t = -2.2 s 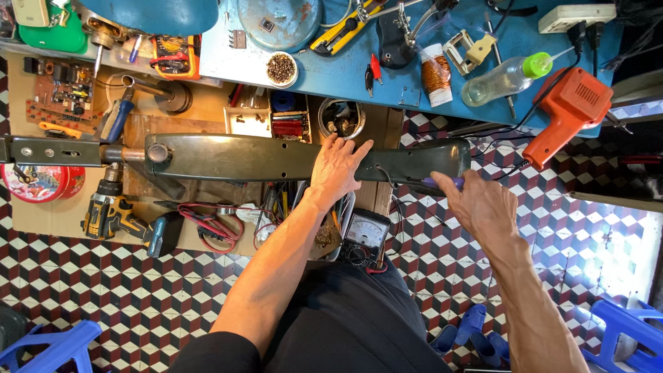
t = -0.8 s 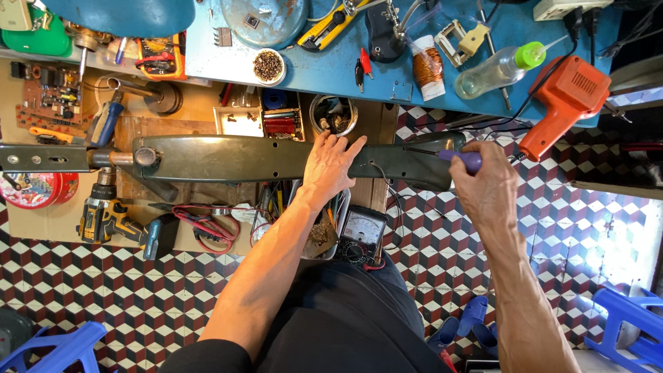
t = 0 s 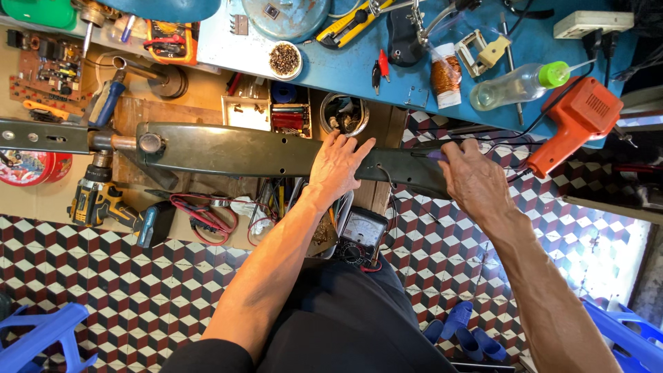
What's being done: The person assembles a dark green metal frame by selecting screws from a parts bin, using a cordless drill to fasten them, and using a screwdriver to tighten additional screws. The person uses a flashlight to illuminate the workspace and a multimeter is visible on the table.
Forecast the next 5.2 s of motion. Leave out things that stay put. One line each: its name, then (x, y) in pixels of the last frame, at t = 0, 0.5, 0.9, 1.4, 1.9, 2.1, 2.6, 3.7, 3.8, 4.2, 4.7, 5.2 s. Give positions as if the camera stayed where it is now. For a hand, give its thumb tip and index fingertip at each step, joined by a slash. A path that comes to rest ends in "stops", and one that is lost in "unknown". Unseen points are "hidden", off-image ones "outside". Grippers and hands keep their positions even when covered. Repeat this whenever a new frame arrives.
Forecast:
purple-handled screwdriver: (437, 154) (435, 156) (434, 155) (436, 152) (435, 153) (434, 151) (435, 153) (360, 248) (354, 255) (341, 264) (246, 223) (232, 231)
black flashlight with orange rim: hidden hidden hidden hidden hidden hidden hidden (300, 233) (267, 234) (210, 233) (148, 257) (183, 257)
square magnet plate with screws: (323, 234) (323, 234) (323, 234) (323, 234) (323, 234) (323, 234) (323, 234) (309, 244) (308, 245) (308, 248) (223, 226) (217, 216)
left hand: (355, 181)/(372, 138) (356, 184)/(372, 138) (356, 183)/(373, 137) (353, 184)/(369, 137) (352, 184)/(366, 139) (350, 181)/(364, 138) (349, 182)/(363, 139) (297, 247)/(292, 221) (269, 252)/(257, 228) (195, 232)/(207, 232) (128, 259)/(140, 236) (174, 261)/(170, 233)
right hand: (440, 167)/(448, 153) (441, 151)/(464, 158) (439, 165)/(441, 151) (439, 153)/(447, 144) (434, 156)/(448, 145) (430, 152)/(445, 143) (433, 152)/(448, 147) (360, 265)/(362, 264) (333, 252)/(343, 251) (315, 263)/(324, 265) (229, 231)/(240, 223) (227, 232)/(250, 211)

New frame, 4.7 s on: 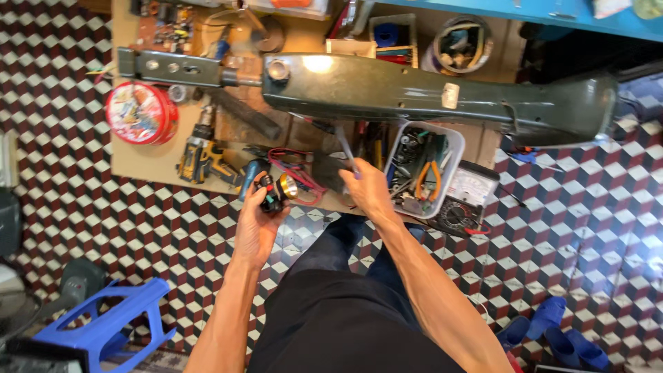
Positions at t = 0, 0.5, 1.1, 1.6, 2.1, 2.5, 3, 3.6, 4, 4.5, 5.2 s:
purple-handled screwdriver: (354, 168) (342, 175) (349, 175) stops
black flashlight with orange rim: (276, 192) (318, 185) (444, 199) (468, 192) (469, 189) (465, 188) (467, 187) (464, 188) (459, 189) (451, 186) (447, 185)
left hand: (262, 190)/(264, 172) (315, 186)/(302, 162) (424, 247)/(430, 188) (397, 185)/(394, 159) (399, 169)/(391, 144) (400, 160)/(391, 129) (397, 172)/(389, 139) (404, 175)/(385, 146) (409, 169)/(384, 150) (412, 172)/(392, 154) (428, 186)/(390, 163)
right hand: (345, 170)/(351, 166) (346, 170)/(364, 151) (438, 203)/(439, 193) (456, 192)/(474, 187) (452, 199)/(487, 172) (449, 202)/(481, 171) (450, 197)/(482, 170) (448, 195)/(480, 168) (442, 198)/(470, 172) (436, 194)/(464, 168) (432, 192)/(458, 167)

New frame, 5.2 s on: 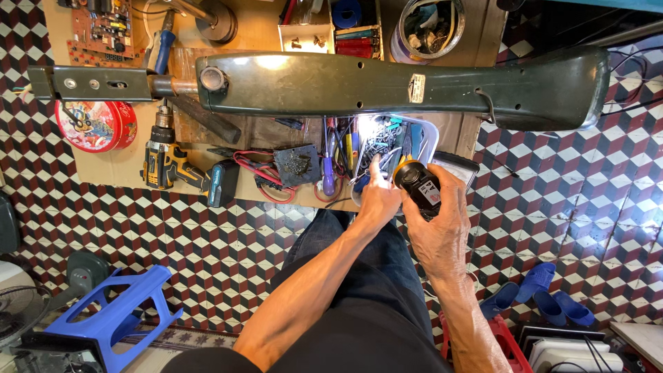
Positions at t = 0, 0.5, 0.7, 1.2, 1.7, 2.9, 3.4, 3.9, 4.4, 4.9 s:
black flashlight with orange rim: (420, 186) (415, 189) (415, 190) (419, 194) (461, 209) (455, 226) (457, 225) (451, 225) stops
left hand: (410, 179)/(372, 153) (406, 188)/(360, 164) (407, 189)/(363, 166) (407, 191)/(363, 172) (376, 174)/(397, 158) (382, 161)/(389, 156) (394, 153)/(389, 145) (398, 152)/(397, 146) (389, 147)/(384, 144) (395, 129)/(393, 125)
right hand: (404, 195)/(431, 166) (400, 197)/(427, 168) (401, 197)/(428, 168) (405, 200)/(430, 172) (444, 210)/(476, 194) (441, 221)/(471, 222) (444, 219)/(474, 221) (436, 219)/(469, 220) stops

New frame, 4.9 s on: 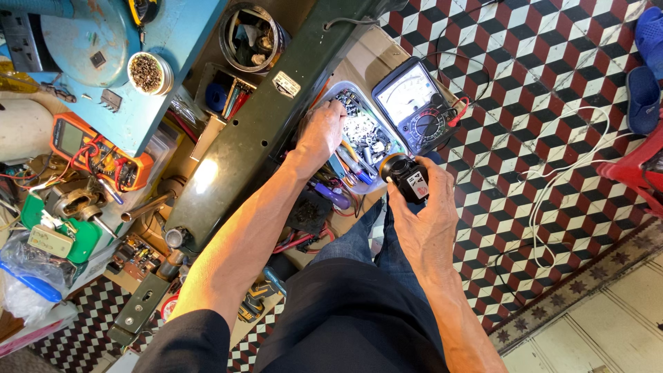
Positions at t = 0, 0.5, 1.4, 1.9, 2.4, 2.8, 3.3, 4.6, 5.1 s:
black flashlight with orange rim: (406, 178) (405, 177) (402, 176) (390, 175) (403, 170) (401, 173) (409, 169) stops
left hand: (345, 116)/(340, 115) (341, 121)/(340, 120) (327, 125)/(330, 129) (329, 125)/(330, 134) (337, 128)/(334, 124) (340, 123)/(348, 113) (342, 134)/(347, 131) (341, 136)/(353, 127) (344, 123)/(344, 106)
right hand: (391, 187)/(417, 160) (389, 185)/(417, 159) (386, 182)/(413, 159) (374, 189)/(403, 159) (388, 176)/(416, 153) (387, 180)/(414, 154) (394, 176)/(420, 151) (395, 174)/(424, 150) (397, 175)/(426, 149)

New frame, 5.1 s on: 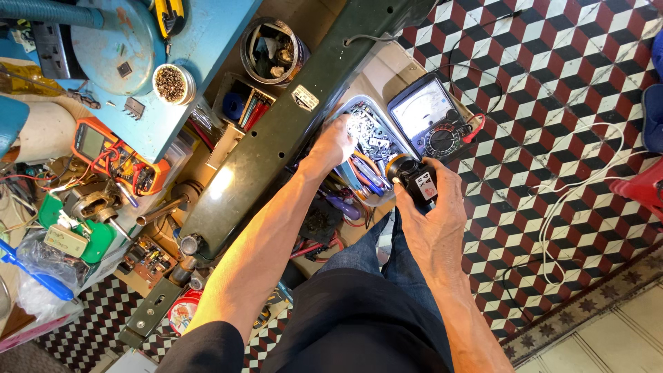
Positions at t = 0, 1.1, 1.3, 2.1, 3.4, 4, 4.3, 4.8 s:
black flashlight with orange rim: (414, 179) (412, 188) (413, 189) (426, 185) (434, 187) (439, 191) stops
left hand: (350, 136)/(350, 120) (351, 137)/(373, 116) (352, 135)/(368, 118) (368, 155)/(388, 145) (364, 149)/(373, 142) (367, 146)/(378, 143) (356, 123)/(361, 118) (376, 144)/(377, 144)
right hand: (398, 187)/(426, 161) (398, 195)/(422, 168) (400, 195)/(425, 170) (410, 192)/(441, 170) (419, 191)/(451, 170) (421, 194)/(453, 174) stops

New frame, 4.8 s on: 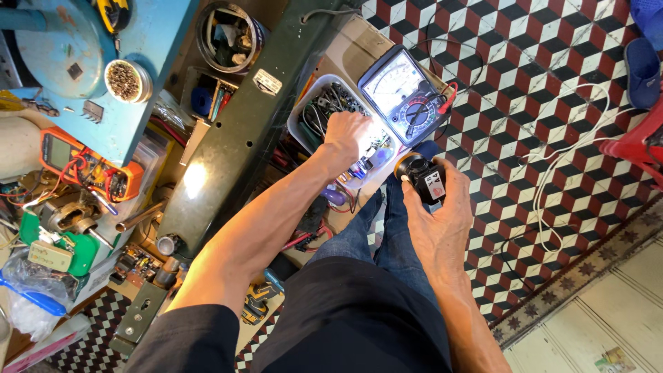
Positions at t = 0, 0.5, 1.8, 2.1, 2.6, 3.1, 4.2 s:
left hand: (360, 134)/(361, 134) (354, 130)/(349, 131) (363, 147)/(355, 133) (368, 171)/(370, 147) (346, 123)/(336, 98) (381, 154)/(370, 120) (358, 103)/(348, 99)

